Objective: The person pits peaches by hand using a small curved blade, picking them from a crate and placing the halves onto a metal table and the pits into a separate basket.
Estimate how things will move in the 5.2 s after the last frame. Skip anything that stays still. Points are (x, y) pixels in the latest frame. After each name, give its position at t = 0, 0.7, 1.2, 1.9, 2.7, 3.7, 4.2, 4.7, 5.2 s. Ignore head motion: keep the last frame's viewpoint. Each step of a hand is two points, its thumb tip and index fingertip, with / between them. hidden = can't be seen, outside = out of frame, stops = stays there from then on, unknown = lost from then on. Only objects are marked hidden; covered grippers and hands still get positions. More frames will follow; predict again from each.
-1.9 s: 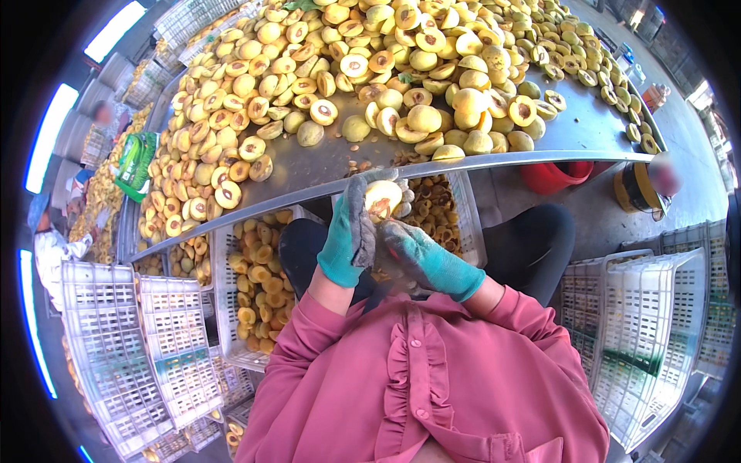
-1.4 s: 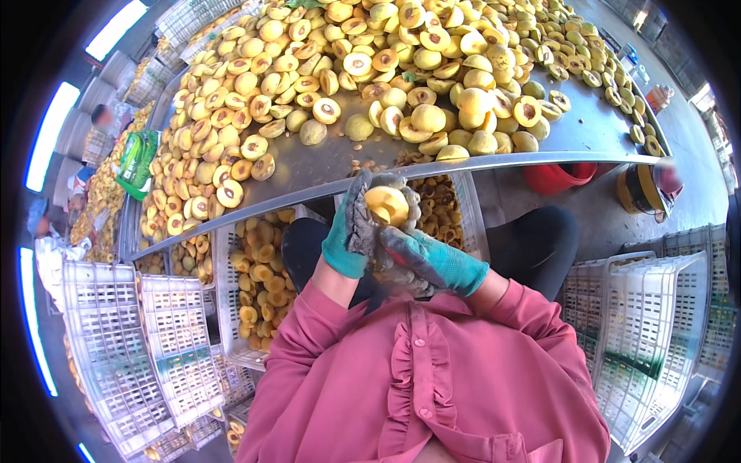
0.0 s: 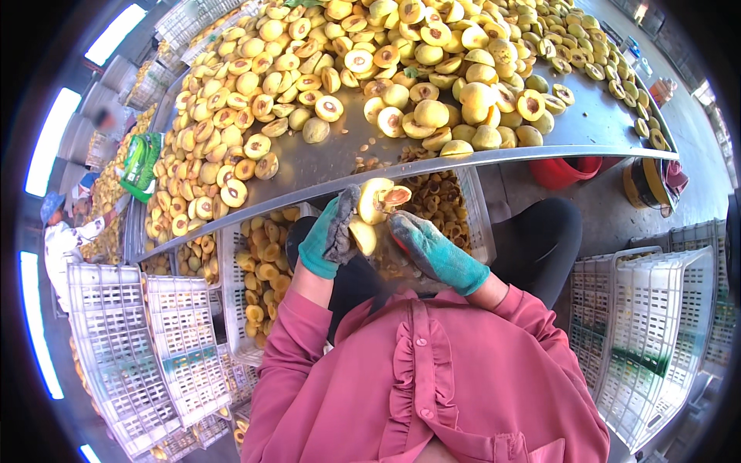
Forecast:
red-handled curved pitting knife: (397, 231) (389, 240) (403, 261) (415, 232) (401, 223) (396, 201) (394, 205) (390, 220) (386, 234)
yellow peach half: (362, 236) (365, 257) (378, 261) hidden hidden hidden hidden hidden hidden
yellow peach half: (376, 200) (383, 222) (404, 224) hidden hidden hidden hidden hidden hidden
yellow peach half: (359, 61) (359, 61) (359, 61) (359, 61) (351, 67) (375, 172) (379, 187) (400, 194) (396, 212)
left hand: (349, 195)/(370, 186) (383, 217)/(395, 208) (387, 209)/(402, 212) (247, 273)/(248, 270) (347, 91)/(322, 75) (350, 166)/(373, 160) (342, 172)/(382, 164) (392, 198)/(395, 177) (366, 189)/(389, 182)
right hand: (397, 241)/(390, 228) (401, 274)/(388, 245) (402, 239)/(412, 282) (412, 236)/(413, 253) (405, 226)/(391, 228) (394, 218)/(384, 207) (391, 230)/(385, 216) (403, 229)/(390, 229) (388, 232)/(376, 249)

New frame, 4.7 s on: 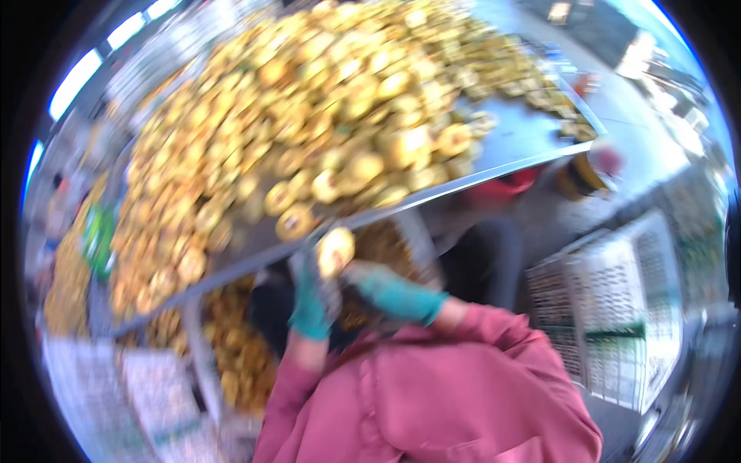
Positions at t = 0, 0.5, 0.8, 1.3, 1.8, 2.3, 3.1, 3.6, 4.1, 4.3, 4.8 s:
red-handled curved pitting knife: (333, 275) (333, 289) (326, 312) (331, 290) (339, 289) (335, 256) (346, 259) (345, 259) (346, 261) (341, 279) (329, 302)
yellow peach half: (335, 251) (339, 269) (340, 301) hidden hidden hidden hidden hidden hidden hidden hidden
yellow peach half: (295, 222) (295, 222) (295, 222) (295, 222) (290, 219) (299, 242) (322, 254) (318, 251) (319, 255) (321, 265) (321, 274)
left hand: (329, 255)/(329, 235) (306, 252)/(325, 240) (301, 268)/(325, 272) (230, 275)/(220, 264) (289, 219)/(283, 207) (294, 226)/(305, 210) (324, 246)/(332, 230) (330, 246)/(328, 223) (310, 244)/(331, 225) (297, 242)/(332, 235) (298, 242)/(328, 243)
right hand: (345, 281)/(335, 283) (334, 286)/(327, 304) (327, 306)/(315, 322) (329, 289)/(331, 308) (341, 299)/(332, 301) (338, 279)/(332, 269) (344, 278)/(339, 264) (343, 272)/(343, 263) (348, 289)/(343, 270) (342, 287)/(337, 293) (342, 314)/(343, 314)

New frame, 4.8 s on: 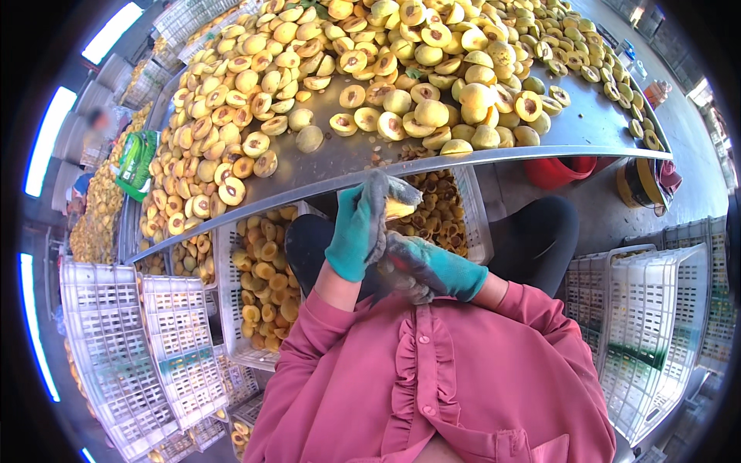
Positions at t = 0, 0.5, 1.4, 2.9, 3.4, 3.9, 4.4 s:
red-handled curved pitting knife: (388, 243) (373, 239) (417, 244) (385, 218) (391, 232) (397, 245) (412, 218)
yellow peach half: (397, 208) (367, 212) hidden hidden hidden hidden hidden
greenish-yellow peach half: (309, 139) (309, 139) (309, 139) (374, 187) (389, 207) (394, 194) (390, 203)
left hand: (367, 172)/(397, 181) (345, 176)/(372, 196) (259, 301)/(267, 295) (344, 171)/(379, 162) (358, 173)/(395, 182) (366, 155)/(399, 173) (391, 130)/(371, 119)
right hand: (401, 259)/(398, 259) (379, 241)/(385, 272) (417, 236)/(413, 255) (385, 229)/(378, 229) (401, 236)/(396, 254) (404, 228)/(404, 265) (418, 227)/(410, 241)

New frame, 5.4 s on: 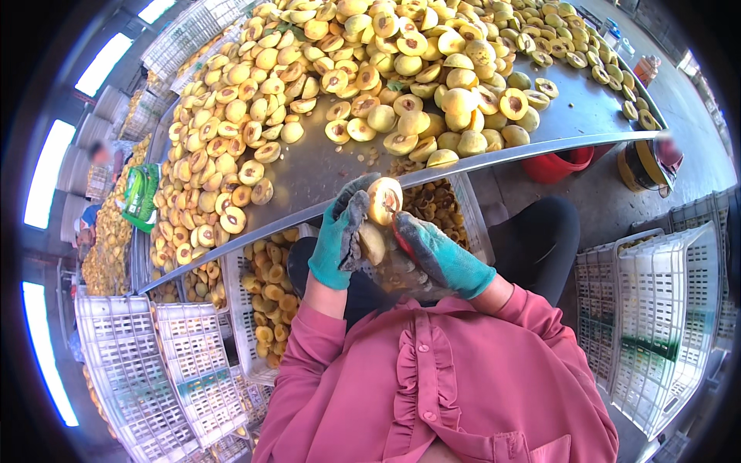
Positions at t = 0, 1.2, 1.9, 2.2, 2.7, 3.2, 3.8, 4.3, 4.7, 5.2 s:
red-handled curved pitting knife: (399, 231) (402, 275) (420, 251) (411, 245) (423, 242) (392, 219) (380, 241) (379, 242) (385, 273) (394, 244)
greenish-yellow peach half: (370, 243) (373, 278) hidden hidden hidden hidden hidden hidden hidden hidden
yellow peach half: (384, 200) (395, 241) hidden hidden hidden hidden hidden hidden hidden hidden
yellow peach half: (338, 111) (338, 111) (338, 111) (338, 111) (368, 112) (356, 181) (363, 224) (369, 220) (369, 238) (361, 236)
yellow peach half: (338, 131) (338, 131) (338, 131) (338, 131) (338, 131) (338, 131) (338, 131) (338, 131) (338, 131) (339, 182)
left hand: (360, 198)/(371, 178) (376, 215)/(406, 227) (261, 287)/(271, 282) (273, 207)/(279, 198) (368, 125)/(351, 106) (348, 180)/(358, 158) (333, 203)/(374, 199) (331, 215)/(363, 195) (334, 189)/(369, 212) (342, 181)/(332, 167)
right hand: (402, 224)/(382, 230) (405, 256)/(423, 299) (419, 243)/(419, 262) (416, 238)/(414, 256) (423, 249)/(420, 256) (399, 227)/(392, 231) (382, 256)/(376, 249) (386, 256)/(383, 261) (389, 258)/(402, 298) (402, 258)/(400, 271)

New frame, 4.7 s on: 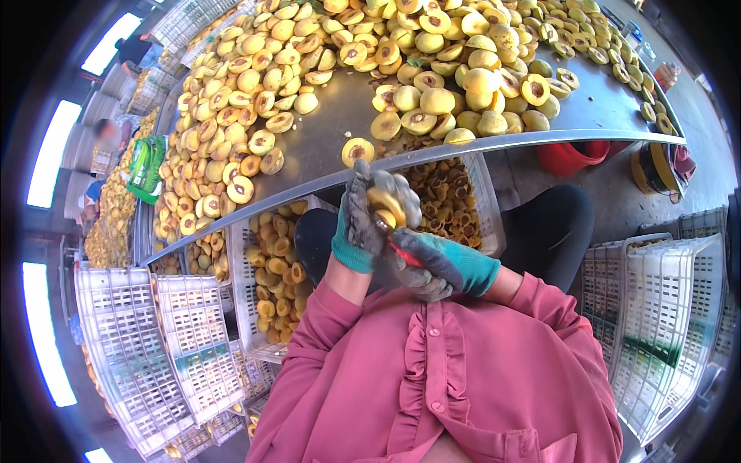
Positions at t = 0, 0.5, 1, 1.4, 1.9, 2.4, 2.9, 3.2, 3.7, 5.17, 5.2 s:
red-handled curved pitting knife: (399, 247) (408, 218) (400, 194) (401, 199) (401, 217) (411, 235) (401, 261) (441, 227) (452, 228) outside outside
yellow peach half: (386, 208) (377, 206) (369, 203) (374, 215) (378, 241) (378, 240) (354, 237) (275, 264) hidden hidden hidden
yellow peach half: (358, 152) (354, 153) (383, 165) (390, 181) (391, 201) (397, 202) (362, 204) (267, 236) hidden hidden hidden
left hand: (351, 156)/(387, 181) (357, 152)/(348, 138) (371, 156)/(382, 139) (372, 169)/(388, 157) (382, 194)/(397, 179) (379, 182)/(411, 187) (341, 179)/(379, 190) (257, 228)/(273, 224) (319, 281)/(314, 269) (403, 0)/outside (408, 3)/outside
right hand: (405, 231)/(415, 274) (416, 233)/(412, 246) (404, 198)/(399, 211) (408, 213)/(396, 207) (401, 246)/(390, 233) (410, 230)/(408, 256) (407, 241)/(419, 275) (441, 223)/(442, 245) (451, 230)/(450, 232) outside outside

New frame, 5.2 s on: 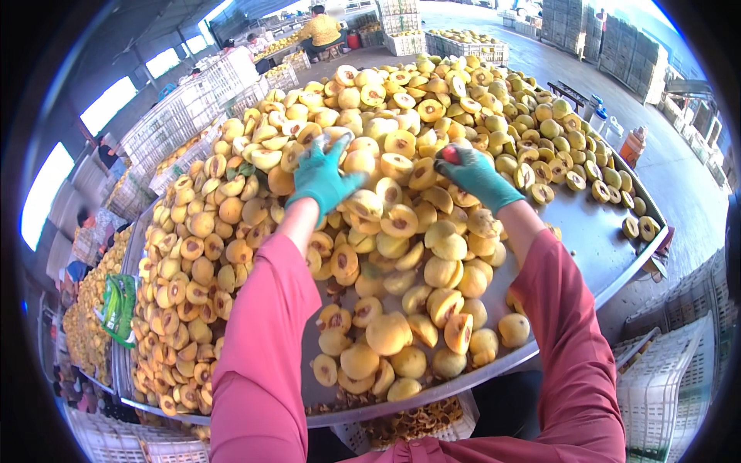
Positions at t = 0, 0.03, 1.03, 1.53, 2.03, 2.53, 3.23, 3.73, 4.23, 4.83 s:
red-handled curved pitting knife: (449, 155) (443, 152) (307, 356) outside outside outside outside (382, 460) (389, 446) (370, 452)
yellow peach half: hidden hidden (262, 367) (311, 428) (334, 455) (347, 459) outside (338, 435) (325, 406) outside
yellow peach half: hidden hidden hidden (320, 377) (320, 377) (320, 377) (320, 377) (320, 377) (333, 382) (361, 453)
left hand: (361, 174)/(346, 135) (367, 176)/(353, 135) (260, 383)/(267, 347) (268, 420)/(312, 404) (297, 451)/(334, 429) outside/(333, 437) (317, 448)/(365, 450) (321, 401)/(328, 388) (326, 382)/(330, 359) (339, 445)/(357, 417)
right hand: (438, 163)/(445, 156) (433, 157)/(440, 152) (299, 386)/(304, 361) outside outside outside outside (386, 453)/outside (391, 450)/(380, 448) (374, 461)/(365, 451)

